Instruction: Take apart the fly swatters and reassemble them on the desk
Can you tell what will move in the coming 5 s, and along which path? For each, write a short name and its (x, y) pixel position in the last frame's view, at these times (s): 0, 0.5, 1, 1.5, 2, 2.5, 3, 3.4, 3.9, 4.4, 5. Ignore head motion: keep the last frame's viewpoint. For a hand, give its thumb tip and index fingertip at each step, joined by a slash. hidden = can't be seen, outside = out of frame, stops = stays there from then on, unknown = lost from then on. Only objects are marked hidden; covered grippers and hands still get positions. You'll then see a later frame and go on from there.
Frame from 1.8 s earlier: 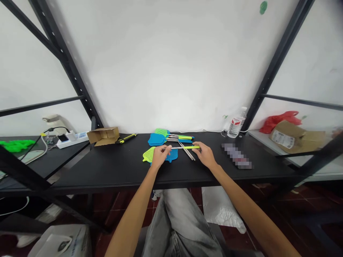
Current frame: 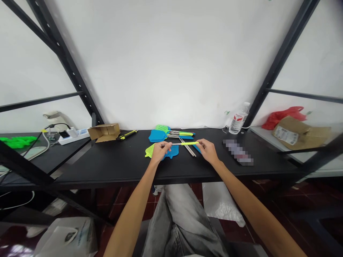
lime green swatter head: (150, 151) (150, 151) (150, 151) (150, 151) (150, 151) (150, 151) (155, 149) (157, 142) (161, 134) (160, 138) (160, 138)
left hand: (172, 143)/(171, 149) (173, 144)/(173, 149) (172, 143)/(172, 150) (173, 144)/(172, 151) (172, 142)/(172, 150) (173, 144)/(173, 146) (157, 158)/(150, 148) (153, 147)/(151, 150) (165, 138)/(154, 132) (163, 139)/(150, 134) (163, 139)/(152, 136)
right hand: (197, 143)/(196, 144) (198, 143)/(200, 152) (195, 145)/(194, 145) (196, 147)/(199, 154) (194, 146)/(193, 145) (199, 142)/(198, 148) (199, 141)/(199, 148) (199, 141)/(199, 148) (200, 140)/(200, 148) stops

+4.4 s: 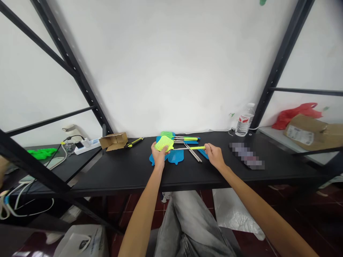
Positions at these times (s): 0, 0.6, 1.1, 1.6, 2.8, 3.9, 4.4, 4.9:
right hand: (206, 144)/(207, 153) (207, 144)/(208, 153) (208, 143)/(209, 152) (206, 146)/(204, 148) (201, 150)/(200, 149) (201, 151)/(200, 150) (203, 149)/(201, 153) (203, 148)/(202, 155)

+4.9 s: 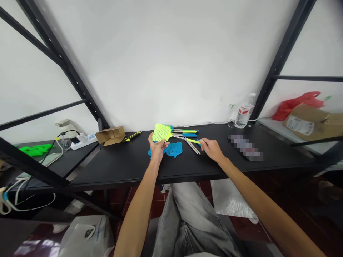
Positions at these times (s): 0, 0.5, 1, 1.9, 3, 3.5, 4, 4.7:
lime green swatter head: (162, 133) (152, 132) (154, 130) (156, 136) stops
lime green handle grip: (194, 141) (188, 133) stops
metal swatter rod: (179, 138) (171, 132) stops
metal swatter rod: hidden hidden hidden (194, 145) (196, 147) (195, 146) (184, 140) (182, 142)
left hand: (165, 138)/(153, 133) (156, 136)/(144, 133) (158, 132)/(147, 130) (188, 144)/(192, 141) (189, 146)/(194, 146) (189, 144)/(191, 145) (177, 142)/(179, 140) (174, 144)/(178, 142)
right hand: (201, 141)/(201, 147) (204, 138)/(199, 138) (203, 138)/(200, 137) (201, 145)/(202, 142) (200, 144)/(200, 144) (201, 142)/(201, 144) (202, 140)/(200, 138) (198, 143)/(197, 142)

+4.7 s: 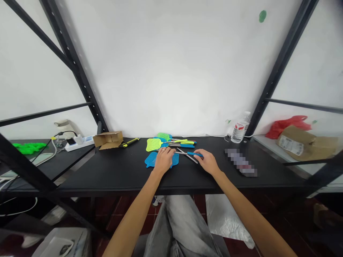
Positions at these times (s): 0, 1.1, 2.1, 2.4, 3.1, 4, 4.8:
blue handle grip: (195, 154) (194, 156) (190, 152) (187, 154) stops

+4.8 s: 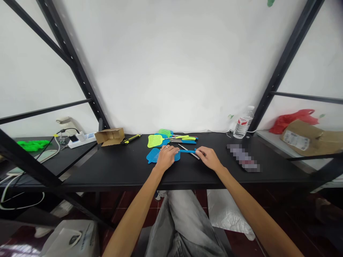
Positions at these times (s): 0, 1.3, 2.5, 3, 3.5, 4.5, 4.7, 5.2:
blue handle grip: (188, 151) (188, 152) (188, 153) (189, 154) (198, 144) (198, 145) (197, 146) (196, 148)
metal swatter rod: (176, 151) (176, 152) (176, 152) (179, 153) (185, 141) (185, 142) (184, 143) (183, 146)
blue swatter head: (176, 157) (176, 157) (176, 157) (176, 155) (175, 154) (172, 145) (170, 144) (164, 138)
left hand: (177, 151)/(180, 150) (177, 151)/(180, 151) (177, 152)/(180, 151) (182, 155)/(183, 151) (182, 159)/(176, 148) (169, 149)/(170, 140) (169, 149)/(170, 146) (170, 144)/(164, 144)
right hand: (197, 151)/(196, 154) (195, 153)/(195, 154) (195, 154)/(197, 158) (193, 154)/(192, 154) (205, 145)/(202, 146) (204, 145)/(201, 147) stops

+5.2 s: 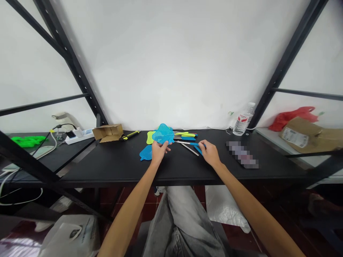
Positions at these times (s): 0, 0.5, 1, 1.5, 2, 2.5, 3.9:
left hand: (169, 141)/(164, 140) (165, 139)/(161, 141) (166, 139)/(161, 141) (166, 139)/(166, 144) (164, 141)/(165, 144) (164, 142)/(167, 145) (168, 144)/(171, 148)

